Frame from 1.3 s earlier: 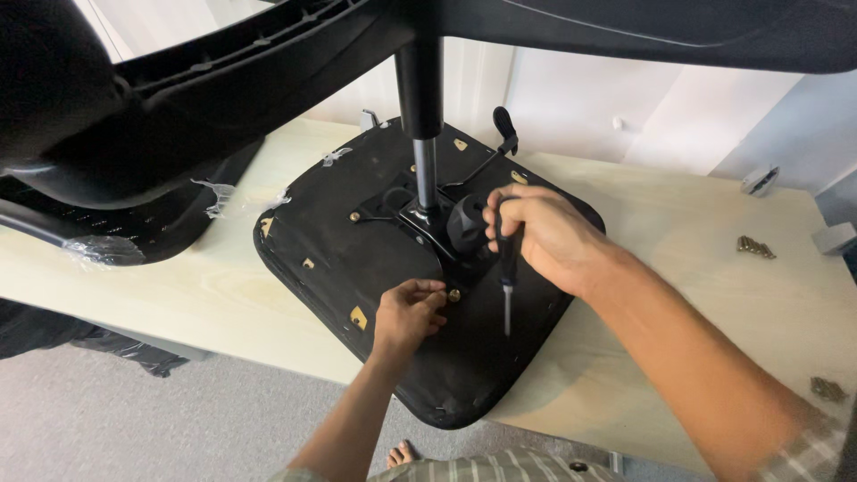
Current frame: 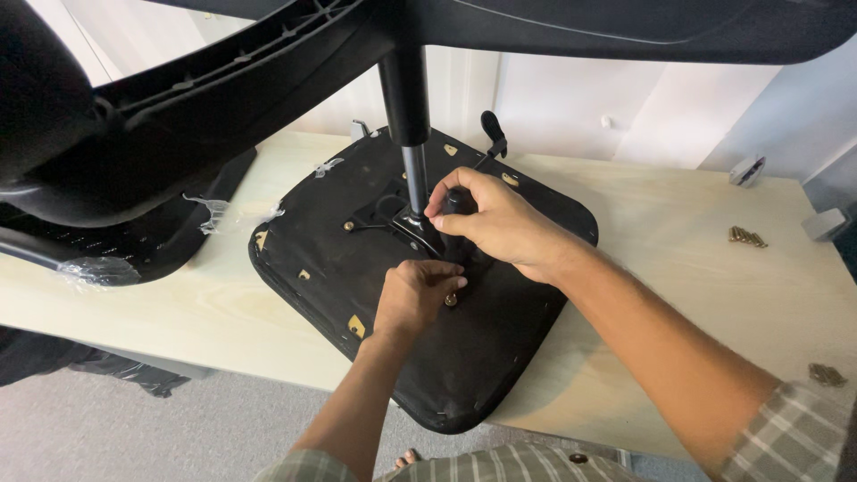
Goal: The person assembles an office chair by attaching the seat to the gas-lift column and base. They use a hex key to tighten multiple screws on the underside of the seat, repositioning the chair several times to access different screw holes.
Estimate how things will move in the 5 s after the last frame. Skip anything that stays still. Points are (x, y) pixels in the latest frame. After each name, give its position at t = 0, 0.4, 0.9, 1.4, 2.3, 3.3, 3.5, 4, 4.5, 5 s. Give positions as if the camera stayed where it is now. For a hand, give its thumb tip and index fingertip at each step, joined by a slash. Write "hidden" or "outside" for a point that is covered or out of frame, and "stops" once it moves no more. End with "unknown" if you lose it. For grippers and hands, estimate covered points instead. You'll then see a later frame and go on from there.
black-handled screwdriver: (457, 241) (442, 240) (456, 242) (436, 246) (448, 246) (457, 249) (445, 248) (449, 251) (448, 245) (438, 248)
left hand: (461, 281)/(457, 268) (455, 279)/(457, 272) (461, 284)/(448, 276) (451, 284)/(452, 276) (450, 287)/(458, 281) (460, 290)/(452, 283) (451, 287)/(447, 295) (466, 287)/(456, 277) (457, 288)/(459, 281) (457, 282)/(455, 286)
right hand: (435, 223)/(434, 211) (441, 222)/(422, 194) (436, 244)/(473, 208) (435, 246)/(424, 206) (438, 256)/(429, 208) (425, 260)/(464, 226) (423, 267)/(421, 210) (426, 259)/(452, 219) (436, 250)/(433, 206) (434, 256)/(420, 205)

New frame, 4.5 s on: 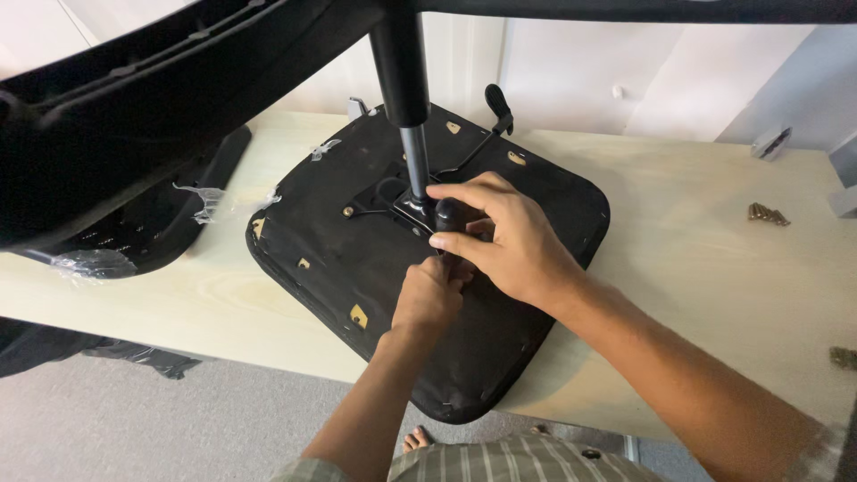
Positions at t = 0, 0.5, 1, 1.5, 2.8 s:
right hand: (435, 244)/(432, 196) (434, 251)/(417, 196) (418, 268)/(450, 214) (412, 261)/(443, 220) (444, 244)/(432, 207)

